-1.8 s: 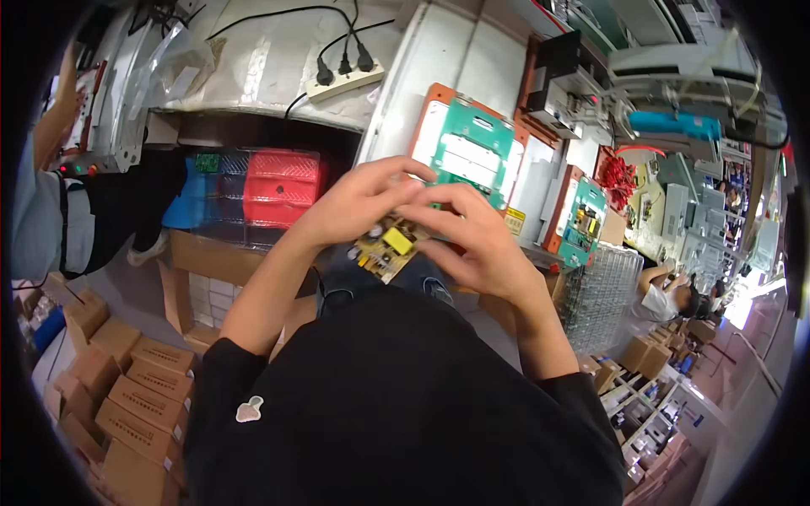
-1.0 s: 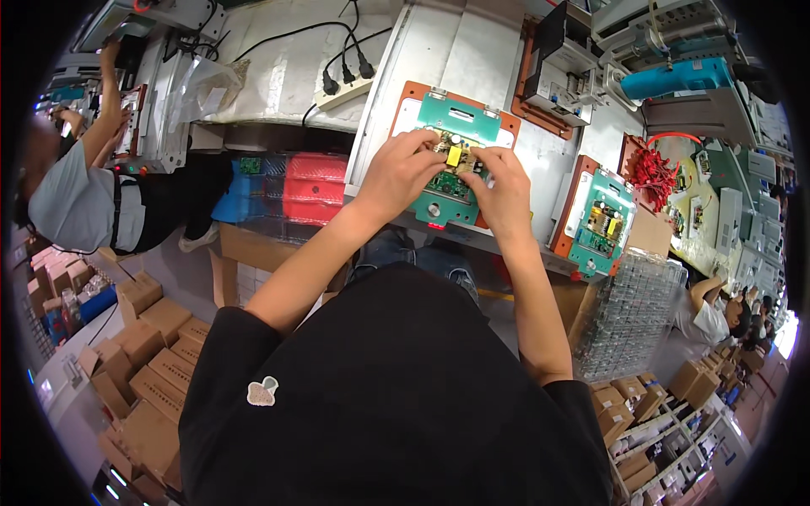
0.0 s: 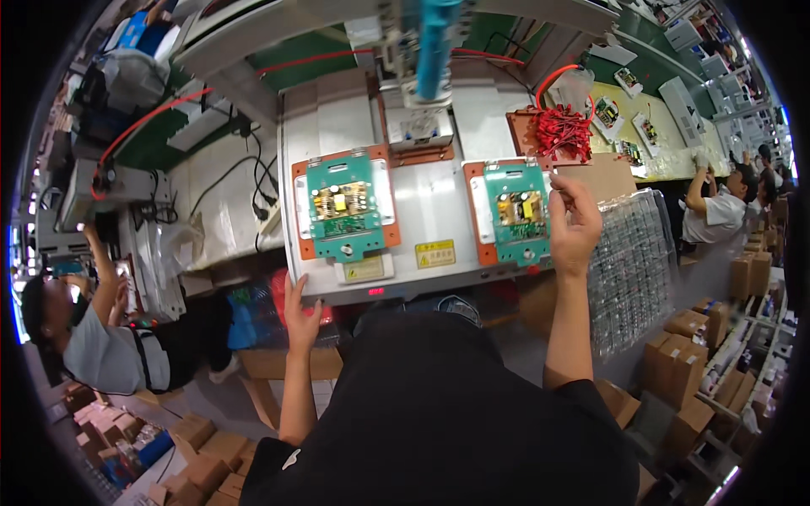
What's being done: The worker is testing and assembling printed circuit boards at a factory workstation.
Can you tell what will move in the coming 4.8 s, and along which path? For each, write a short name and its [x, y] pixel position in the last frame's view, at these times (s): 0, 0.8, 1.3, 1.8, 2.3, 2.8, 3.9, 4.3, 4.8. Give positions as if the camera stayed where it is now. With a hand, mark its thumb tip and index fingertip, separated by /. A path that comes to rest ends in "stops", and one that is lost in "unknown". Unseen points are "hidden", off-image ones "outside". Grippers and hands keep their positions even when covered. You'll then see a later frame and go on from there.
circuit board in white housing: [520, 211] [520, 211] [520, 211] [520, 211] [520, 211] [477, 194] [457, 237] [459, 214] [484, 192]
green hinged fixture lid: [519, 211] [519, 211] [519, 211] [507, 183] [520, 172] [522, 103] stops
short wire with red connectors: hidden hidden hidden hidden hidden hidden [523, 92] [549, 107] [537, 167]
left hand: [318, 304]/[304, 276] [285, 340]/[265, 317] [274, 303]/[258, 283] [453, 247]/[466, 238] [465, 185]/[471, 181] [441, 190]/[440, 176] [440, 263]/[417, 238] [440, 238]/[415, 211] [460, 217]/[428, 191]
right hand: [556, 193]/[555, 176] [586, 183]/[578, 192] [551, 194]/[549, 179] [500, 222]/[514, 218] [575, 157]/[575, 165] [460, 155]/[455, 151] [522, 88]/[524, 84] [547, 101]/[538, 87] [539, 171]/[529, 153]

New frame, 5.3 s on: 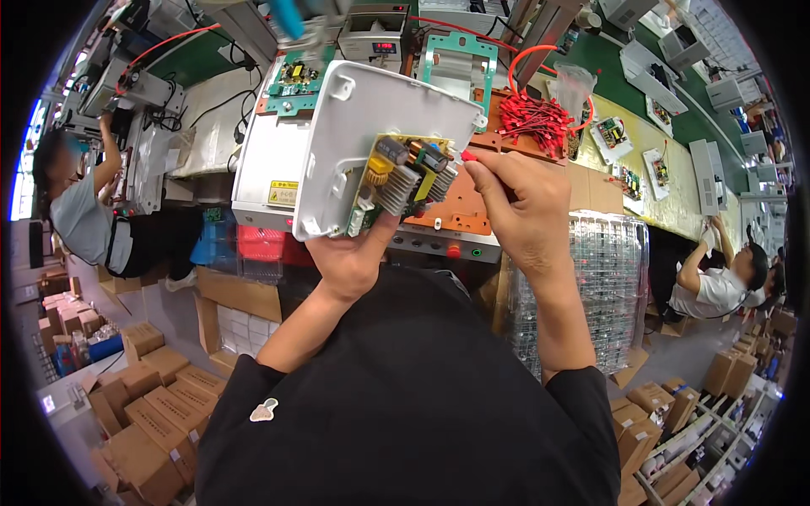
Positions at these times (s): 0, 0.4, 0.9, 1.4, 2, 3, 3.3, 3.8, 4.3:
yellow and green circuit board: [297, 77] [297, 77] [297, 77] [297, 77] [297, 77] [297, 77] [297, 77] [297, 77] [314, 175]
circuit board in white housing: [399, 171] [443, 180] [541, 188] [687, 169] stops
green hinged fixture lid: [295, 82] [295, 82] [295, 82] [295, 82] [295, 82] [295, 82] [295, 82] [280, 156] [320, 72]
short wire with red connectors: [468, 157] [461, 161] [543, 205] hidden hidden hidden hidden hidden hidden
left hand: [395, 215]/[366, 169] [405, 220]/[385, 180] [416, 203]/[426, 191] [362, 244]/[372, 227] [361, 195]/[365, 191] [346, 191]/[342, 169] [350, 234]/[347, 218] [337, 225]/[340, 208] [326, 39]/[327, 14]
right hand: [474, 169]/[475, 156] [471, 166]/[474, 154] [552, 225]/[542, 214] [669, 196]/[649, 183] [604, 177]/[593, 175] [491, 272]/[484, 270] [489, 263]/[483, 255] [464, 265]/[458, 250] [364, 142]/[354, 134]

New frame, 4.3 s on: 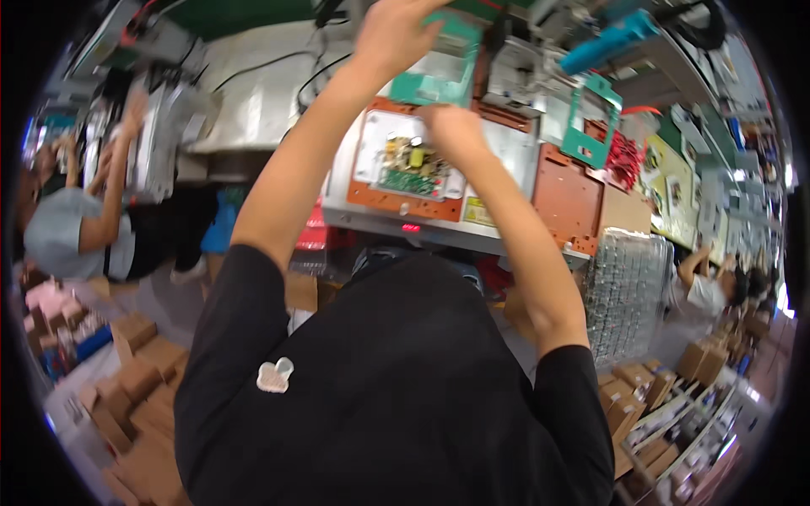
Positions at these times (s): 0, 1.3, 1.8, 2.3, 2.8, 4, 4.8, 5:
yellow and green circuit board: [413, 164] [439, 211] [496, 170] [518, 195] [518, 200] [639, 229] [665, 216] [665, 216]
green hinged fixture lid: [437, 59] [309, 62] stops
short wire with red connectors: hidden [593, 117] [590, 170] [559, 172] [537, 169] [651, 234] hidden hidden
left hand: [432, 23]/outside [408, 226]/[385, 184] [452, 177]/[445, 134] [477, 209]/[465, 161] [479, 214]/[476, 169] [400, 269]/[406, 250] [416, 278]/[424, 266] [363, 263]/[371, 256]
right hand: [432, 129]/[421, 119] [598, 127]/[596, 117] [592, 176]/[578, 173] [564, 182]/[568, 172] [545, 184]/[549, 171] [638, 239]/[637, 235] [659, 224]/[657, 213] [502, 256]/[491, 257]

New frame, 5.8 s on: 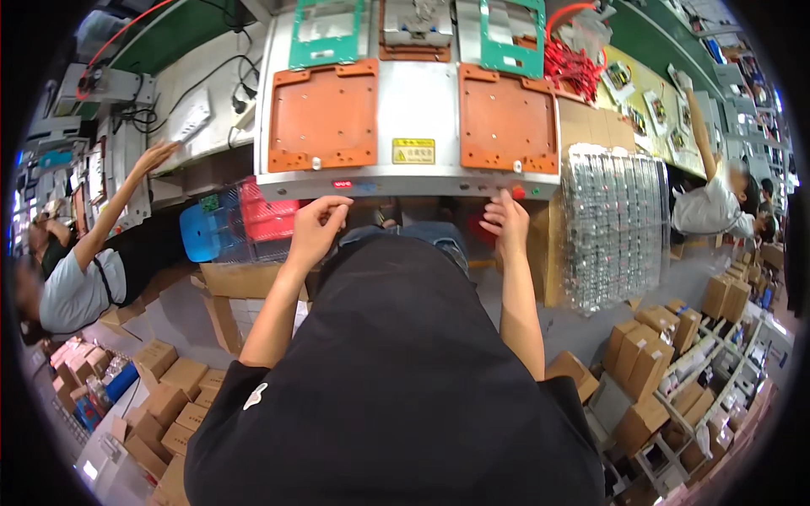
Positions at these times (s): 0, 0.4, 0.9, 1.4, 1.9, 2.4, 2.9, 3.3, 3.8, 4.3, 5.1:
left hand: [337, 206]/[342, 202] [251, 159]/[250, 152] [262, 117]/[263, 114] [258, 121]/[258, 116] [248, 123]/[247, 119] [245, 120]/[244, 114] [245, 120]/[244, 114] [260, 122]/[260, 117] [268, 116]/[268, 110] [276, 115]/[275, 109] [253, 146]/[252, 139]
right hand: [506, 192]/[495, 201] [523, 191]/[522, 202] [520, 186]/[530, 195] [511, 183]/[510, 197] [506, 184]/[504, 199] [505, 173]/[484, 191] [503, 184]/[495, 195] [496, 181]/[484, 194] [499, 176]/[488, 188] [500, 178]/[493, 184] [534, 131]/[529, 122]

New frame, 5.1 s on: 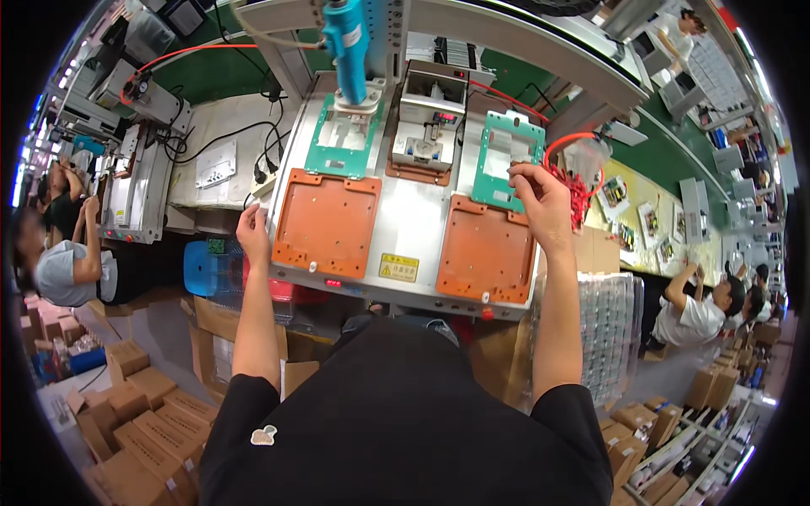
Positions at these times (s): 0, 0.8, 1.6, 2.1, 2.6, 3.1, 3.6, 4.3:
clear plastic bag of screws: [585, 161] [585, 161] [659, 168] [560, 266] [515, 271] [492, 124] [488, 118] [472, 104]
left hand: [258, 212]/[257, 206] [212, 228]/[212, 220] [567, 276]/[561, 158] [573, 293]/[587, 269] [504, 196]/[514, 214] [414, 98]/[410, 88] [462, 140]/[455, 97] [452, 69]/[455, 73]
right hand: [517, 181]/[512, 174] [645, 226]/[651, 225] [664, 186]/[658, 168] [560, 285]/[544, 261] [542, 298]/[546, 290] [534, 129]/[536, 121] [509, 106]/[511, 91] [494, 105]/[506, 90]

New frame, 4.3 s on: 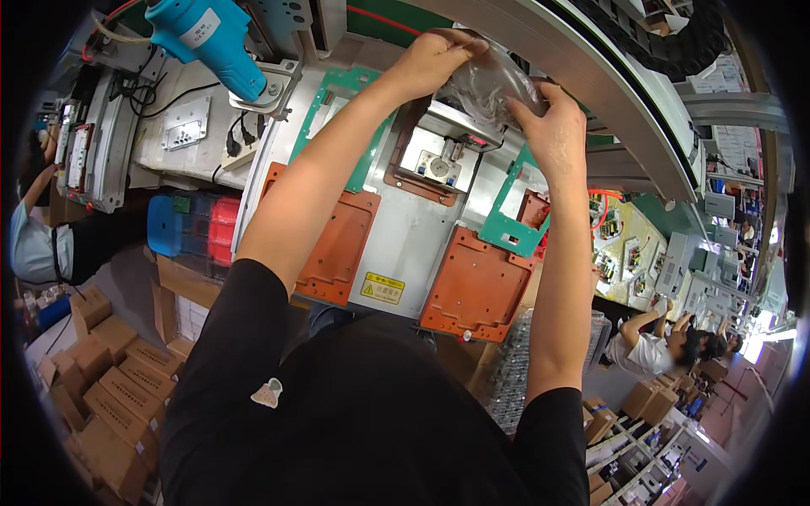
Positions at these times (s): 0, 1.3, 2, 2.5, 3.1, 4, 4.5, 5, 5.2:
clear plastic bag of screws: [491, 86] [517, 101] [524, 107] [512, 92] [506, 84] [582, 145] [578, 174] [564, 145] [462, 61]
left hand: [481, 48]/[483, 50] [536, 89]/[536, 75] [481, 89]/[484, 76] [481, 109]/[484, 79] [483, 90]/[485, 79] [545, 126]/[554, 119] [545, 185]/[566, 159] [514, 143]/[526, 123] [448, 65]/[445, 63]
right hand: [514, 101]/[532, 87] [511, 96]/[517, 99] [539, 96]/[534, 95] [507, 80]/[505, 77] [496, 102]/[499, 100] [522, 133]/[529, 118] [521, 141]/[511, 122] [496, 137]/[494, 120] [489, 109]/[485, 97]

